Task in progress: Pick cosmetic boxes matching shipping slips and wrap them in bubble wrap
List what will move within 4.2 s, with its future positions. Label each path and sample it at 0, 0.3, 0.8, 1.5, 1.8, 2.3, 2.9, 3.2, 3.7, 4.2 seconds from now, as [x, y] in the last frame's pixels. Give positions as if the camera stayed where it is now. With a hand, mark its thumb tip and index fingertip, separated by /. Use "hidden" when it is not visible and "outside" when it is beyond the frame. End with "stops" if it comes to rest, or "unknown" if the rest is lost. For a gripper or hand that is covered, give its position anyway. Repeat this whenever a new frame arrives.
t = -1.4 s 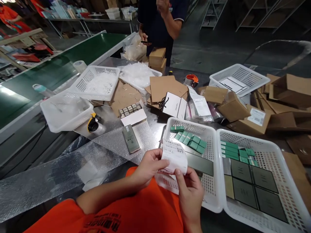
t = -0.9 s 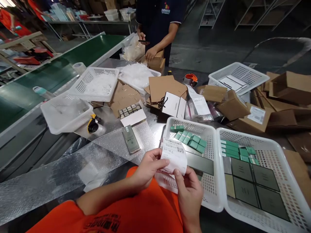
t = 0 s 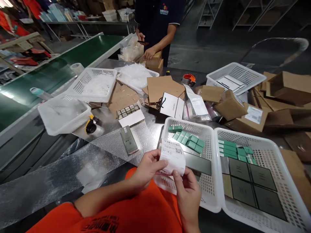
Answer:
white shipping slip: [173, 159] [170, 157] [163, 152] [163, 149] [165, 153] [167, 157] [172, 152] [166, 149] [156, 147] [166, 145]
slim green box: [175, 129] [175, 129] [175, 129] [175, 129] [175, 129] [175, 129] [175, 129] [175, 129] [174, 132] [214, 144]
left hand: [171, 162]/[168, 159] [169, 160]/[167, 158] [162, 154]/[161, 151] [164, 152]/[158, 148] [167, 156]/[159, 150] [169, 160]/[161, 154] [173, 155]/[166, 153] [165, 151]/[161, 150] [158, 151]/[153, 149] [165, 148]/[161, 146]
right hand: [175, 170]/[175, 171] [173, 169]/[173, 169] [202, 164]/[201, 163] [254, 165]/[251, 166] [251, 158]/[247, 159] [246, 151]/[241, 152] [212, 144]/[209, 144] [187, 134]/[185, 133] [177, 131]/[178, 130] [217, 150]/[208, 141]

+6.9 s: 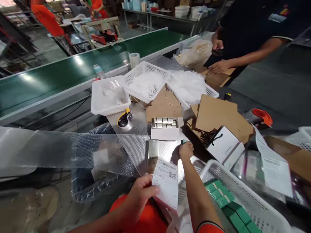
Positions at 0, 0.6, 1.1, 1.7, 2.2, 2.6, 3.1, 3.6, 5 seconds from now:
white shipping slip: [166, 183] outside outside outside outside outside outside outside outside
left hand: [161, 189]/[164, 184] outside outside outside outside outside outside outside outside

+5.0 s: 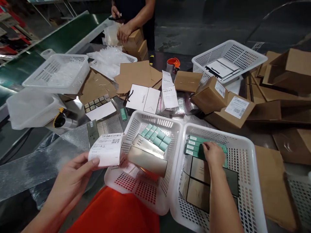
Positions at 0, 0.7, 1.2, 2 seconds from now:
small green box: [223, 149] [223, 149] [222, 147] [205, 170]
left hand: [101, 157]/[99, 151] [101, 157]/[99, 152] [101, 157]/[101, 152] [107, 157]/[105, 153]
right hand: [204, 144]/[203, 144] [233, 155]/[233, 155] [224, 151]/[224, 144] [200, 174]/[205, 159]

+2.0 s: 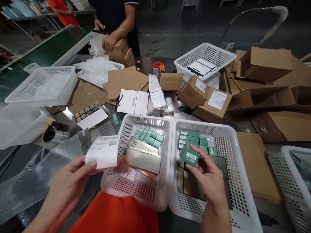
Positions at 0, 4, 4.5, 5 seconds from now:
white shipping slip: [103, 153] [113, 155] [107, 166] [75, 170]
small green box: [190, 156] [210, 141] stops
square metallic box: [222, 167] [264, 191] [154, 146] [102, 125]
left hand: [99, 158]/[97, 155] [106, 162]/[109, 157] [100, 171]/[104, 169] [59, 186]/[76, 178]
right hand: [189, 162]/[191, 147] [269, 199]/[298, 188] unknown

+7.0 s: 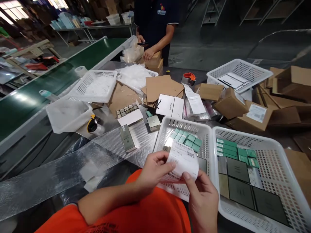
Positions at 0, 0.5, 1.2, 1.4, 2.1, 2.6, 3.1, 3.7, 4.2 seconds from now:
white shipping slip: [182, 162] [182, 160] [185, 155] [189, 158] [190, 153] [185, 157] [187, 157] [191, 164] [194, 164]
small green box: [253, 162] [253, 162] [253, 162] [253, 162] [253, 162] [253, 162] [253, 162] [288, 179] [279, 184]
left hand: [179, 164]/[175, 162] [181, 163]/[174, 162] [184, 161]/[177, 161] [187, 161]/[180, 161] [190, 159]/[184, 159] [185, 156]/[177, 156] [188, 156]/[180, 155] [191, 159]/[183, 158] [196, 162]/[187, 161]
right hand: [184, 172]/[183, 167] [185, 170]/[184, 165] [192, 170]/[191, 166] [222, 173]/[222, 171] [278, 177]/[278, 178] [265, 159]/[264, 161] [267, 172]/[265, 169] [293, 186]/[290, 177] [298, 193]/[264, 171]

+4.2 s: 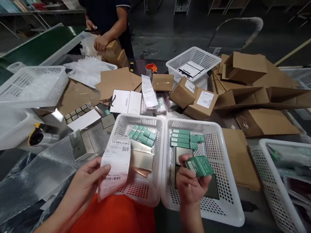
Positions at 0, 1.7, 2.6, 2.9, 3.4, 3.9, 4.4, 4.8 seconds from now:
white shipping slip: [115, 166] [103, 164] [110, 164] [118, 163] [102, 169] [72, 161] [68, 167] [60, 170]
small green box: [199, 166] hidden [200, 149] stops
long metallic box: [140, 161] [140, 161] [140, 161] [140, 161] [140, 161] [140, 161] [129, 154] [137, 147]
left hand: [113, 164]/[110, 164] [101, 161]/[99, 162] [106, 161]/[105, 163] [110, 166]/[108, 167] [94, 166]/[94, 166] [63, 161]/[64, 159] [58, 166]/[59, 164] [51, 170]/[51, 168]

